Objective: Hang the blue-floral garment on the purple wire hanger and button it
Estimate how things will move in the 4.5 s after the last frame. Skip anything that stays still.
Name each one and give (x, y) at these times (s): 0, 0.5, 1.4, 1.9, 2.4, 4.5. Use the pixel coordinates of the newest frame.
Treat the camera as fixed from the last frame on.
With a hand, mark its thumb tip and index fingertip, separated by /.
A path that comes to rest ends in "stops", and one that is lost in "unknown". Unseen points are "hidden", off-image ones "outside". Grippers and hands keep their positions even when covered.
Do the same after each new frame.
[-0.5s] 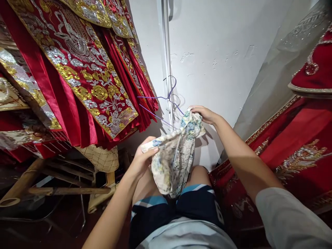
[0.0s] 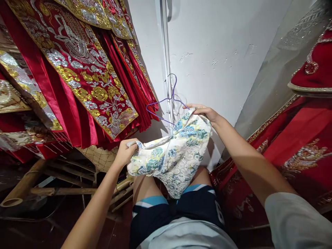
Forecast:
blue-floral white garment: (175, 152) (180, 143) (180, 140) (181, 139) (180, 142) (164, 148)
purple wire hanger: (170, 107) (173, 103) (174, 101) (175, 102) (172, 103) (164, 107)
left hand: (137, 146)/(138, 149) (139, 124)/(142, 124) (146, 106)/(144, 109) (156, 106)/(156, 106) (152, 113)/(150, 109) unknown
right hand: (193, 115)/(184, 109) (198, 109)/(191, 106) (197, 106)/(193, 108) (196, 105)/(192, 105) (224, 108)/(213, 110) (179, 160)/(182, 168)

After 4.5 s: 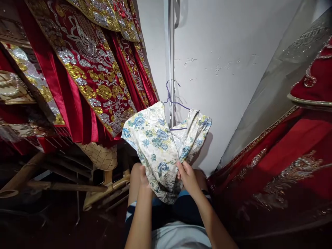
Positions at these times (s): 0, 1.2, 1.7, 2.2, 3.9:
blue-floral white garment: (163, 149) (171, 145) (172, 148) (172, 142) (166, 163)
right hand: (177, 162)/(180, 170) (177, 109)/(175, 113) (173, 118)/(173, 126) (176, 146)/(177, 154) (180, 129)/(177, 126)

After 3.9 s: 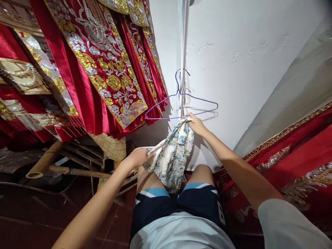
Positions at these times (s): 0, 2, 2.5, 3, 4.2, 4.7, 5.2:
blue-floral white garment: (174, 156) (189, 126) (139, 173) (181, 141) (171, 143) (180, 135) (181, 134)
purple wire hanger: (181, 103) (174, 88) (137, 134) (197, 88) (183, 102) stops
left hand: (154, 150)/(150, 152) (162, 97)/(155, 106) (152, 104)/(159, 122) (153, 130)/(164, 132) (161, 152)/(149, 146) (181, 160)/(181, 163) (180, 145)/(182, 142)
right hand: (189, 122)/(186, 119) (232, 75)/(216, 81) (187, 127)/(183, 124) (243, 107)/(240, 110) (181, 154)/(181, 161) (184, 140)/(183, 146) (186, 110)/(185, 116)

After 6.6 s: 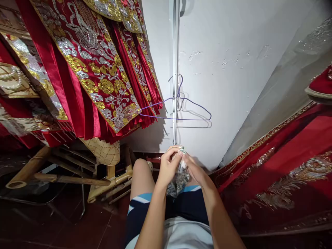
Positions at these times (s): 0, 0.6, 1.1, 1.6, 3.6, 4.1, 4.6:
blue-floral white garment: (180, 176) (175, 157) (171, 160) (170, 150) (154, 169) (161, 135) (168, 146)
purple wire hanger: (177, 107) (177, 107) (177, 107) (185, 108) hidden hidden (167, 106)
left hand: (180, 151)/(182, 152) (166, 168)/(166, 169) (146, 155)/(143, 156) (154, 115)/(160, 110) unknown
right hand: (177, 159)/(172, 154) (182, 123)/(178, 116) (188, 129)/(191, 131) (187, 130)/(186, 132) (208, 245)/(171, 178) (185, 198)/(164, 175) (182, 154)/(184, 160)

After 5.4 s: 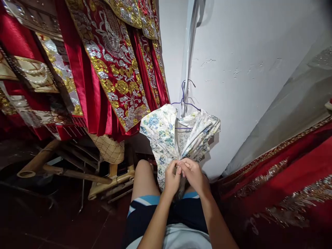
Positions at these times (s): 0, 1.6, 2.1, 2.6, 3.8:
blue-floral white garment: (174, 142) (186, 147) (180, 167) (186, 182) (175, 149)
purple wire hanger: (183, 111) (183, 111) (183, 111) (183, 111) (190, 112)
right hand: (179, 162)/(180, 168) (185, 154)/(184, 158) (190, 153)/(182, 155) unknown

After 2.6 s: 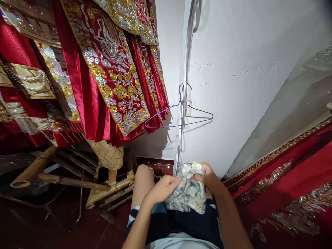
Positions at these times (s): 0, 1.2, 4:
blue-floral white garment: (188, 188) (176, 154) (186, 144)
purple wire hanger: (179, 113) (190, 115) (204, 90)
left hand: (180, 177)/(175, 189) (159, 117)/(165, 111) (150, 147)/(162, 147)

